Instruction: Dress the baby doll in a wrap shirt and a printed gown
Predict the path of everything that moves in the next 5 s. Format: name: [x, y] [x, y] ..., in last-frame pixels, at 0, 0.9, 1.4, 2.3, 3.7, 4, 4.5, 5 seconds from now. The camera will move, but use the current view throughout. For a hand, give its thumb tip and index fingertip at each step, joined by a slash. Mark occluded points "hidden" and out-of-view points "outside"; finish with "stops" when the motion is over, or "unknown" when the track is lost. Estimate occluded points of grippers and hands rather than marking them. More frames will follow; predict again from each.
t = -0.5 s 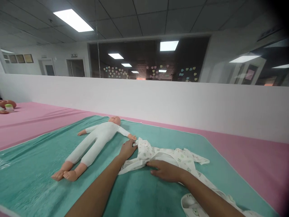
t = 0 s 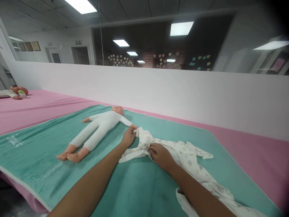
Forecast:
left hand: [135, 133]/[136, 130] [136, 137]/[140, 132] [136, 136]/[135, 136] stops
right hand: [151, 151]/[149, 152] [147, 150]/[142, 145] [145, 143]/[143, 137] [147, 141]/[146, 140] [210, 154]/[216, 162] [208, 151]/[212, 156] [204, 150]/[212, 158] unknown

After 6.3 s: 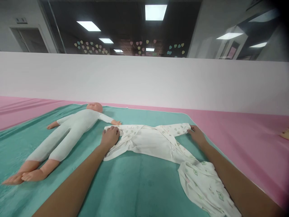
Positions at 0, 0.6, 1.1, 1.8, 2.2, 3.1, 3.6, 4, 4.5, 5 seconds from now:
left hand: [118, 131]/[118, 134] [119, 131]/[119, 133] [125, 129]/[126, 129] [139, 137]/[140, 131] [130, 134]/[134, 128] [128, 131]/[128, 133] [128, 137]/[128, 135] [125, 125]/[127, 127] [123, 133]/[125, 131] [139, 149]/[138, 150]
right hand: [188, 129]/[188, 127] [173, 134]/[170, 129] [166, 134]/[162, 128] [168, 136]/[162, 132] [151, 143]/[147, 135] [141, 125]/[139, 126] [136, 131]/[137, 133] [121, 147]/[122, 133] [119, 153]/[120, 142] [160, 156]/[158, 157]

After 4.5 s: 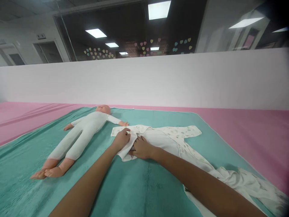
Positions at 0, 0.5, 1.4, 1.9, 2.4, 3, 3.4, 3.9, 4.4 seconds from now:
left hand: [131, 134]/[132, 132] [147, 150]/[146, 151] [148, 155]/[150, 151] [140, 156]/[142, 159] [145, 158]/[136, 163] [157, 171]/[162, 158] [159, 166]/[165, 154] [152, 160]/[160, 156] [154, 164]/[163, 160]
right hand: [128, 154]/[128, 142] [169, 158]/[166, 159] [176, 153]/[174, 152] [176, 163]/[171, 162] [174, 155]/[184, 163] [199, 170]/[204, 171] [206, 159]/[206, 165] [210, 163]/[205, 166] [210, 162]/[208, 170]

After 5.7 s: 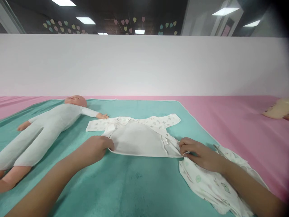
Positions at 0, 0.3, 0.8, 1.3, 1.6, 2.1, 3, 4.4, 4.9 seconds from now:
white printed baby gown: [217, 180] [217, 180] [225, 188] [249, 188] [256, 180] stops
left hand: [102, 147]/[113, 151] [104, 150]/[100, 158] [132, 144]/[133, 146] [142, 133]/[141, 126] [142, 133]/[142, 126] [142, 133]/[141, 125] [142, 130]/[149, 125] [152, 115]/[149, 113] unknown
right hand: [185, 153]/[186, 159] [181, 153]/[190, 161] [196, 160]/[210, 170] [209, 152]/[222, 163] [154, 134]/[159, 131] [152, 129]/[158, 129] [155, 120]/[154, 118] [179, 115]/[180, 117] [167, 118]/[166, 115]

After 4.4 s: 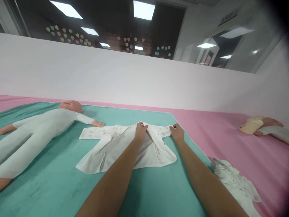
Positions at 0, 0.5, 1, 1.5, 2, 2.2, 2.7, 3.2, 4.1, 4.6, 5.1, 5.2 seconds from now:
right hand: [172, 127]/[173, 129] [161, 129]/[161, 126] [157, 158]/[153, 146] [163, 146]/[164, 154] [164, 147]/[169, 150] [163, 147]/[166, 150] [169, 137]/[169, 137] [171, 132]/[173, 134] [158, 142]/[165, 151] [159, 155]/[166, 158] [163, 155]/[171, 158] [163, 155]/[172, 157]

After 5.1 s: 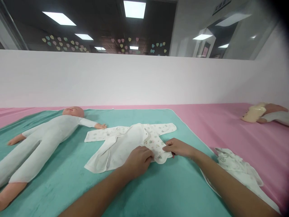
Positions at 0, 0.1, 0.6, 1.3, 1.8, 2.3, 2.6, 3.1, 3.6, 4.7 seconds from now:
baby doll: [50, 133] [50, 133] [50, 133] [50, 133] [50, 133] [50, 133] [50, 133] [50, 133] [50, 133] [42, 135]
left hand: [149, 156]/[153, 161] [150, 158]/[154, 162] [149, 158]/[156, 162] [120, 138]/[124, 133] [115, 134]/[114, 131] [117, 133]/[117, 132] [122, 130]/[123, 132] [120, 127]/[119, 128] [117, 128]/[119, 126] [35, 131]/[43, 136]
right hand: [165, 150]/[173, 152] [165, 150]/[174, 151] [158, 144]/[156, 145] [156, 144]/[154, 147] [151, 131]/[149, 131] [140, 126]/[140, 126] [142, 125]/[140, 126] [140, 124]/[139, 126] [128, 132]/[125, 131] unknown

